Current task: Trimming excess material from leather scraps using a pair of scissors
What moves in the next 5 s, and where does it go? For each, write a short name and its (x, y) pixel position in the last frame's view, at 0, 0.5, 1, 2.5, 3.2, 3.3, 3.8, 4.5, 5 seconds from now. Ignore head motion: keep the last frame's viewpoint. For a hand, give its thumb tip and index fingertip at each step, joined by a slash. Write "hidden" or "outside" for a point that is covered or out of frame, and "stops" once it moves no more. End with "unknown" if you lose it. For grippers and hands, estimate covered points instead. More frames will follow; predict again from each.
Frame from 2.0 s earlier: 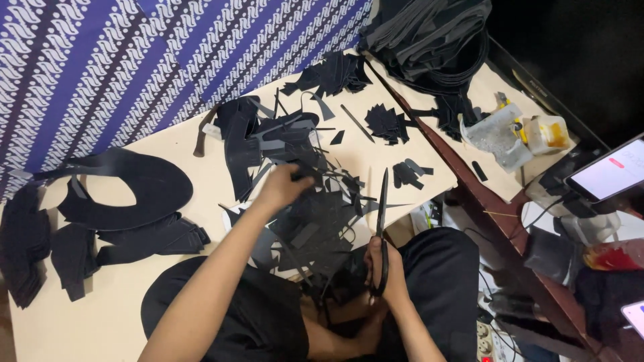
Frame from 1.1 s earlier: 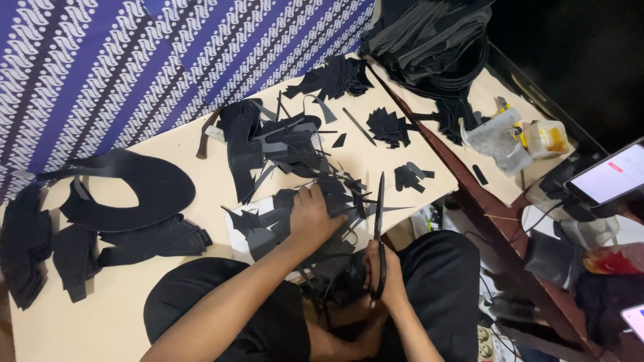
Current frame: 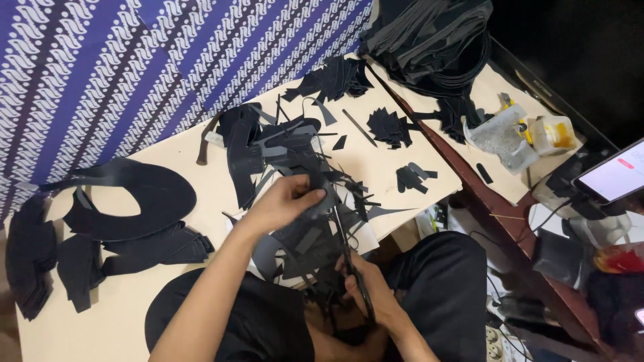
large black scissors: (348, 261) (350, 252) (353, 252) (359, 247) (400, 209) (395, 205) (342, 244) (347, 244) (348, 245)
black leather scrap with grey backing: (319, 196) (323, 200) (325, 199) (324, 197) (346, 197) (349, 199) (325, 184) (331, 187) (331, 185)
left hand: (324, 192)/(309, 203) (332, 193)/(326, 208) (336, 192)/(320, 209) (326, 180)/(323, 198) (359, 215)/(358, 203) (351, 207)/(351, 195) (326, 189)/(320, 172) (335, 193)/(328, 175) (335, 195)/(329, 176)
right hand: (344, 272)/(336, 272) (348, 268)/(339, 268) (350, 265)/(344, 270) (353, 258)/(355, 276) (358, 221)/(366, 214) (362, 216)/(370, 208) (337, 253)/(324, 250) (348, 255)/(331, 255) (342, 252)/(342, 264)

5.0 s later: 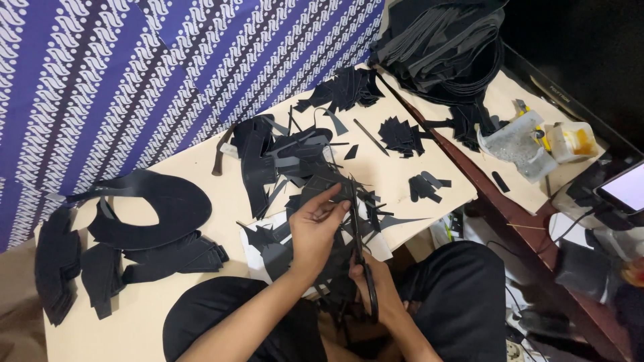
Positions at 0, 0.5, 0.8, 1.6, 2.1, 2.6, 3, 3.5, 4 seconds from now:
large black scissors: (359, 255) (358, 260) (355, 259) (360, 263) (364, 258) (365, 256) (365, 254) (410, 220) (419, 224)
black leather scrap with grey backing: (342, 195) (336, 188) (334, 197) (341, 197) (346, 203) (348, 200) (348, 200) (351, 215) (343, 189)
left hand: (347, 205)/(340, 186) (331, 192)/(329, 182) (342, 211)/(342, 182) (345, 212)/(345, 179) (349, 211)/(349, 178) (350, 209)/(347, 176) (352, 209)/(348, 176) (366, 221)/(354, 208) (345, 204)/(336, 189)
right hand: (353, 262)/(354, 275) (354, 271)/(343, 278) (359, 278)/(339, 272) (355, 272)/(355, 284) (366, 273)/(346, 279) (366, 269)/(356, 284) (361, 267)/(358, 284) (362, 239)/(375, 232) (413, 236)/(390, 229)

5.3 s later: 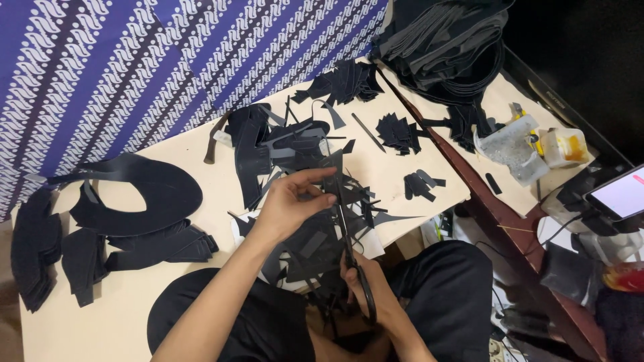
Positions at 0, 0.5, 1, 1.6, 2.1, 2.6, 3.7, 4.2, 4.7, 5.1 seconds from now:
large black scissors: (349, 253) (352, 254) (350, 253) (357, 250) (356, 249) (391, 233) (365, 225) (366, 229) (360, 247) (343, 254)
black leather scrap with grey backing: (333, 179) (333, 178) (337, 181) (346, 192) (347, 193) hidden hidden hidden hidden hidden
black leather scrap with grey backing: hidden hidden hidden hidden hidden hidden (302, 195) (308, 196) (314, 155) (321, 174)
left hand: (334, 198)/(336, 171) (335, 197)/(336, 171) (332, 191)/(331, 165) (342, 200)/(342, 173) (343, 202)/(343, 174) (336, 203)/(320, 194) (285, 208)/(286, 203) (315, 206)/(291, 188) (314, 156)/(318, 146) (322, 186)/(323, 164)
right hand: (348, 271)/(345, 276) (345, 268)/(348, 280) (347, 268)/(345, 280) (355, 262)/(348, 273) (352, 260)/(349, 276) (387, 238)/(378, 266) (361, 243)/(371, 237) (363, 251)/(371, 250) (353, 263)/(344, 256) (341, 273)/(335, 272)

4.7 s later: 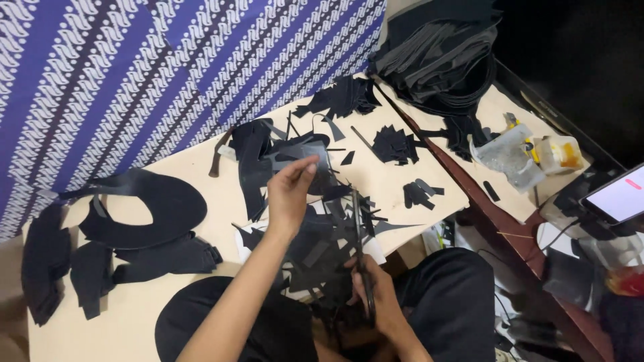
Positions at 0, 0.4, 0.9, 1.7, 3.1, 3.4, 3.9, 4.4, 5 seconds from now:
large black scissors: (360, 255) (344, 262) (350, 259) (351, 263) (358, 255) (356, 257) (353, 259) stops
black leather scrap with grey backing: (314, 167) (320, 184) (330, 194) (330, 196) (347, 207) (349, 210) (307, 204) (318, 208) (323, 209)
left hand: (313, 168)/(317, 158) (322, 196)/(323, 175) (332, 208)/(333, 184) (334, 208)/(333, 183) (347, 212)/(343, 188) (346, 212)/(344, 190) (319, 201)/(314, 212) (328, 207)/(313, 220) (332, 205)/(314, 220)
right hand: (354, 272)/(345, 266) (342, 281)/(337, 281) (349, 279)/(337, 270) (346, 275)/(352, 289) (357, 269)/(348, 284) (346, 258)/(348, 285) (354, 278)/(348, 283) (346, 279)/(342, 283) (348, 278)/(348, 284)

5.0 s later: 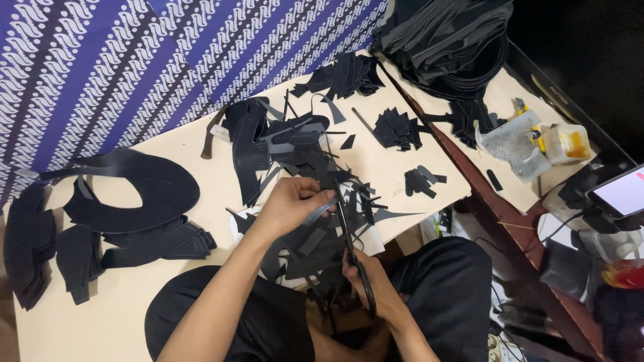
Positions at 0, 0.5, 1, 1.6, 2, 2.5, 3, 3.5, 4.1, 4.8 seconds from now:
large black scissors: (350, 251) (354, 254) (412, 219) (347, 255) (348, 248) (350, 247) (350, 249) (354, 245) stops
black leather scrap with grey backing: (324, 196) (328, 191) (357, 209) (327, 171) (330, 173) (331, 173) (331, 174) (341, 189) (344, 195) (330, 181)
left hand: (334, 192)/(315, 208) (336, 196)/(328, 208) (344, 192)/(336, 203) (320, 175)/(318, 157) (333, 190)/(334, 171) (335, 191)/(336, 171) (336, 190)/(334, 171) (341, 193)/(340, 172) (346, 198)/(344, 177) (329, 194)/(333, 169)
right hand: (348, 269)/(347, 274) (344, 262)/(350, 279) (368, 226)/(379, 233) (340, 268)/(329, 266) (344, 260)/(338, 264) (345, 261)/(341, 272) (339, 258)/(347, 274) (354, 259)/(343, 266) (353, 258)/(345, 268) (346, 257)/(346, 269)

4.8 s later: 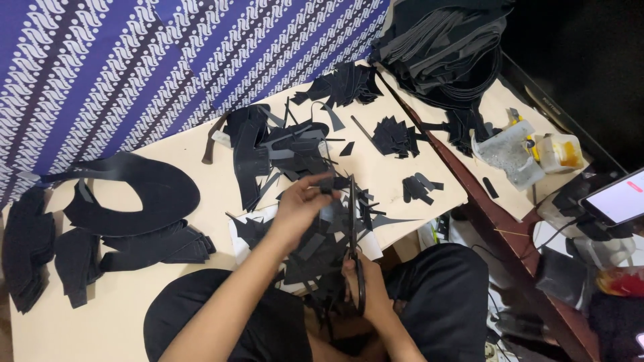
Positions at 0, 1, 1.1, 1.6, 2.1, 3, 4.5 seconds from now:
large black scissors: (355, 247) (349, 264) (350, 263) (357, 254) (382, 208) (381, 234) (350, 247)
black leather scrap with grey backing: (330, 187) (312, 209) (313, 209) (321, 211) (352, 213) hidden hidden
small black leather scrap: hidden hidden hidden hidden hidden (320, 205) (319, 177)
left hand: (329, 199)/(333, 176) (323, 209)/(324, 224) (324, 208)/(324, 223) (332, 219)/(321, 227) (352, 214)/(342, 199) (310, 211)/(312, 199) (315, 181)/(311, 164)
right hand: (345, 262)/(345, 275) (349, 282)/(351, 286) (349, 280)/(354, 287) (350, 266)/(352, 283) (358, 225)/(368, 216) (370, 251)/(385, 243) (346, 261)/(335, 249)

